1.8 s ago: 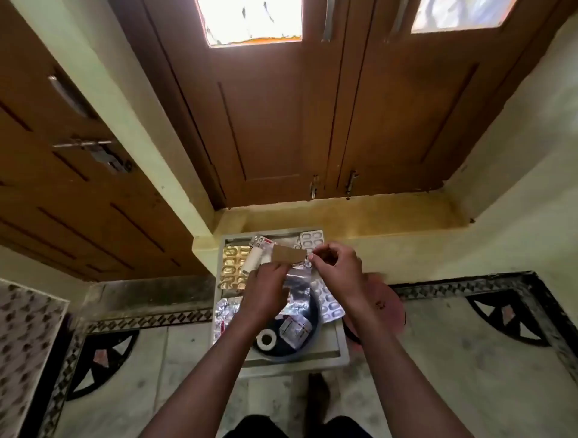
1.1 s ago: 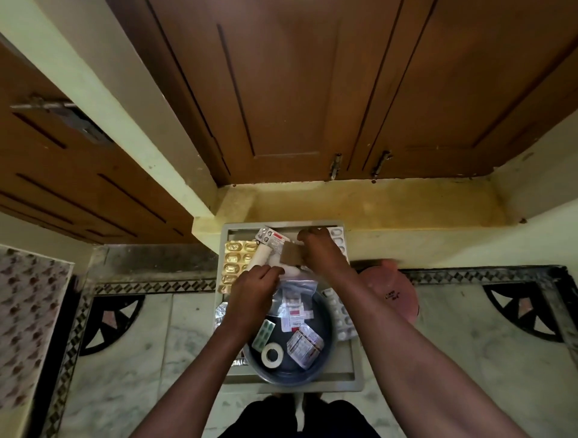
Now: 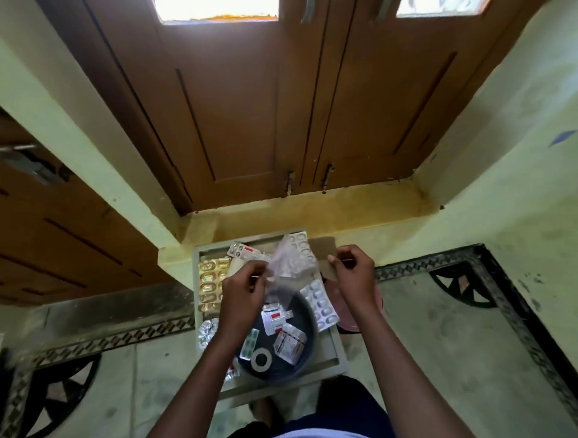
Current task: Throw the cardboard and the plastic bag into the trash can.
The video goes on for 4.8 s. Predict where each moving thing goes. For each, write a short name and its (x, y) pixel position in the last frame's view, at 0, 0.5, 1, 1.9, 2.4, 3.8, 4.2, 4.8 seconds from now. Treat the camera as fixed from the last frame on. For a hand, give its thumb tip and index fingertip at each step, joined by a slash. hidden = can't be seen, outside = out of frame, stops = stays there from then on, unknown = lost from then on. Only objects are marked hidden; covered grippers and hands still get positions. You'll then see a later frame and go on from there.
brown cardboard piece: (323, 252) (395, 254) (415, 263) (403, 297) (376, 305) (359, 302) hidden hidden
clear plastic bag: (291, 265) (366, 275) (391, 271) (381, 307) (358, 302) (347, 302) hidden hidden
left hand: (264, 276)/(268, 267) (342, 274)/(351, 266) (372, 275)/(375, 268) (366, 310)/(369, 305) (349, 308)/(349, 306) (348, 311)/(344, 306) (353, 306)/(351, 304) (403, 272)/(401, 269)
right hand: (331, 258)/(333, 256) (399, 259)/(403, 259) (420, 267)/(424, 265) (406, 301)/(408, 300) (384, 307)/(380, 305) (366, 310)/(365, 308) (372, 308)/(370, 305) (428, 274)/(428, 273)

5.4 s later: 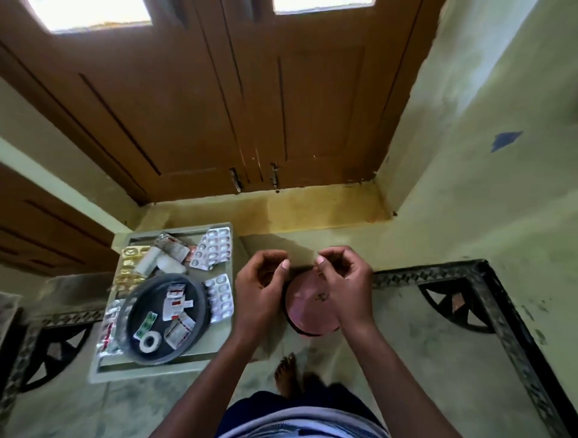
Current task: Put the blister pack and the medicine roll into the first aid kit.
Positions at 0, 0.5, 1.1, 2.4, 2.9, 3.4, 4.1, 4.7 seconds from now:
cream bandage roll: (148, 261) (148, 261) (148, 261) (138, 253) (142, 300) (144, 300) (135, 304) (135, 304)
white gauze roll: (171, 265) (171, 265) (171, 265) (158, 253) (159, 290) (161, 298) (148, 307) (143, 303)
left hand: (287, 263)/(288, 259) (199, 268)/(200, 261) (118, 266)/(121, 262) (137, 260)/(133, 250) (141, 302)/(142, 306) (136, 311)/(135, 299) (110, 301)/(115, 291) (126, 274)/(117, 280)
right hand: (320, 260)/(320, 259) (241, 251)/(238, 250) (158, 260)/(153, 259) (162, 260)/(167, 254) (160, 299)/(166, 303) (162, 300)/(174, 297) (153, 303)/(170, 289) (215, 254)/(236, 251)

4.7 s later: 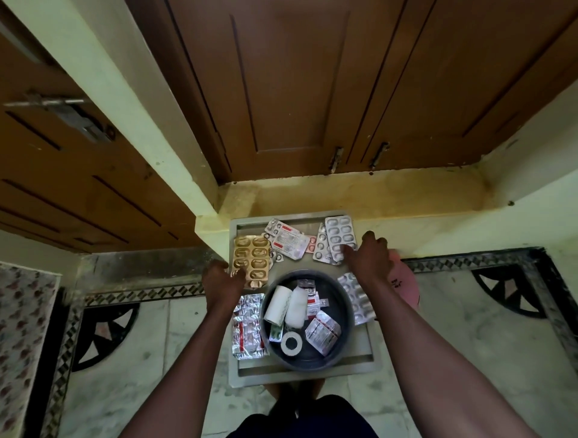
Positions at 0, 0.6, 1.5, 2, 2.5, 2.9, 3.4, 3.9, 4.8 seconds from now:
gold blister pack: (251, 261) (246, 258) (312, 323) (315, 320) (312, 321) (309, 310) stops
silver blister pack: (340, 237) (337, 242) (353, 309) (339, 315) (329, 322) (328, 311) stops
silver blister pack: (357, 298) (357, 298) (357, 298) (357, 298) (357, 298) (358, 293) (365, 291) (305, 312) (301, 338)
large foil pill strip with red stripe: (248, 326) (248, 326) (248, 326) (248, 326) (248, 326) (248, 326) (250, 326) (247, 326) (251, 312)
left hand: (245, 266)/(230, 272) (238, 269)/(225, 268) (300, 331)/(290, 332) (306, 324)/(301, 331) (305, 336)/(310, 321) (282, 322)/(285, 308) (253, 340)/(237, 321) (253, 331)/(233, 319) (246, 309)/(228, 298)
right hand: (344, 247)/(364, 244) (347, 252)/(359, 254) (358, 323)/(366, 313) (344, 326)/(351, 306) (336, 330)/(334, 306) (360, 304)/(367, 296) (377, 303)/(379, 308) (308, 327)/(312, 296) (306, 326)/(310, 313)

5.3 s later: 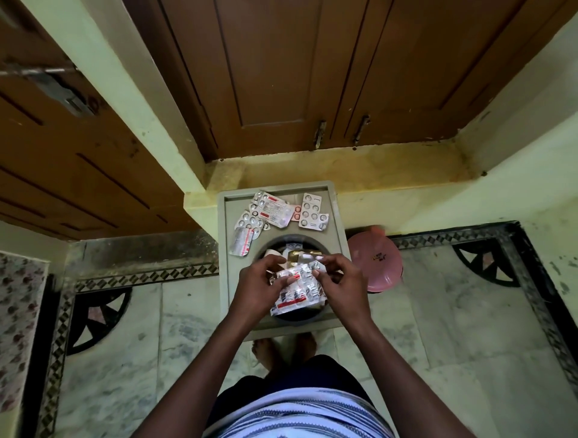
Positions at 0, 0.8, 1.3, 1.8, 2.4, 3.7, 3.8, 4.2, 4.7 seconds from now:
large foil pill strip with red stripe: (297, 287) (299, 292) (300, 290) (298, 300) stops
notched white blister pack: (312, 212) (312, 212) (312, 212) (311, 211) (312, 211) (291, 263) (293, 265) (292, 262) (290, 248)
left hand: (290, 277)/(286, 262) (279, 310)/(281, 280) (282, 308)/(280, 278) (245, 241)/(241, 231) (241, 228)/(237, 235) (283, 300)/(286, 272) (280, 306)/(286, 276) (279, 271)/(278, 256) (256, 233)/(240, 213)
right hand: (316, 271)/(319, 265) (312, 301)/(316, 273) (307, 298)/(314, 266) (311, 227)/(323, 219) (318, 223)/(326, 220) (312, 294)/(303, 273) (310, 298)/(302, 280) (299, 268)/(306, 255) (283, 220)/(297, 203)

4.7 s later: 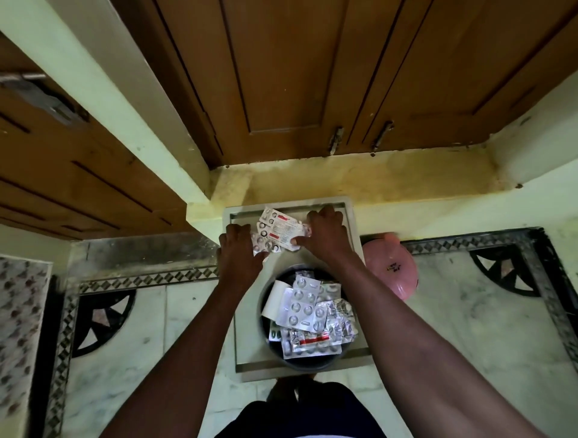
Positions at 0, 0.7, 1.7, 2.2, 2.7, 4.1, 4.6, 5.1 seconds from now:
white blister pack with round pills: (259, 244) (253, 252) (292, 314) (285, 295) (284, 297) (286, 319) stops
red-printed and pink blister packs: (286, 229) (309, 241) (322, 312) (315, 320) (321, 330) (322, 335) stops
long white blister pack: hidden (288, 242) (288, 242) (288, 242) (288, 242) (288, 240) (312, 277) (315, 282)
small cut blister pack: (266, 219) (266, 219) (266, 219) (266, 219) (266, 219) (266, 230) (263, 230) (293, 295)
left hand: (265, 256)/(248, 233) (260, 264)/(253, 245) (301, 334)/(291, 291) (285, 363)/(285, 304) (297, 342)/(296, 295) (276, 252)/(258, 226) (259, 235)/(252, 221) (282, 291)/(292, 270)
right hand: (295, 242)/(311, 222) (327, 250)/(326, 242) (334, 326)/(329, 287) (328, 321)/(317, 289) (327, 329)/(318, 303) (306, 245)/(306, 239) (332, 281)/(329, 275) (328, 296)/(330, 291)

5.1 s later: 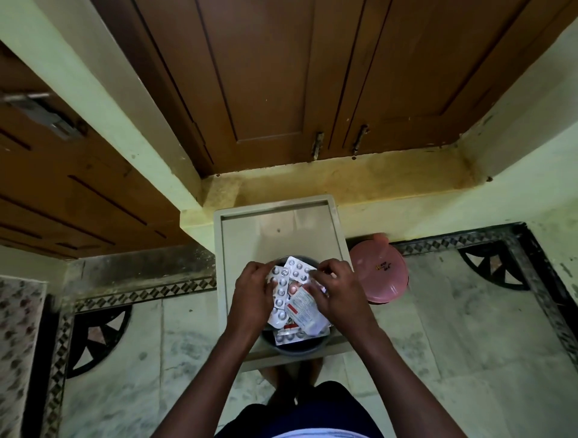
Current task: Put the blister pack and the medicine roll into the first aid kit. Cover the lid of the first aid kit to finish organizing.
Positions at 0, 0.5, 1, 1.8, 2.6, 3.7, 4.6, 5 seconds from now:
round clear first aid container: (294, 306) (294, 306) (295, 305) (259, 291) (292, 296) (289, 301) stops
dark round first aid lid: hidden hidden (339, 306) (331, 283) (330, 251) (289, 289) (286, 292) (286, 292)
left hand: (270, 281)/(278, 261) (263, 287)/(263, 276) (247, 300)/(249, 307) (213, 295)/(218, 301) (276, 263)/(282, 267) (250, 273)/(253, 271) (247, 276)/(250, 272) (245, 276)/(250, 272)
right hand: (312, 283)/(315, 279) (335, 282)/(333, 276) (349, 299)/(340, 301) (369, 277)/(365, 276) (354, 261)/(352, 261) (324, 284)/(327, 278) (324, 278)/(327, 285) (313, 252)/(318, 269)

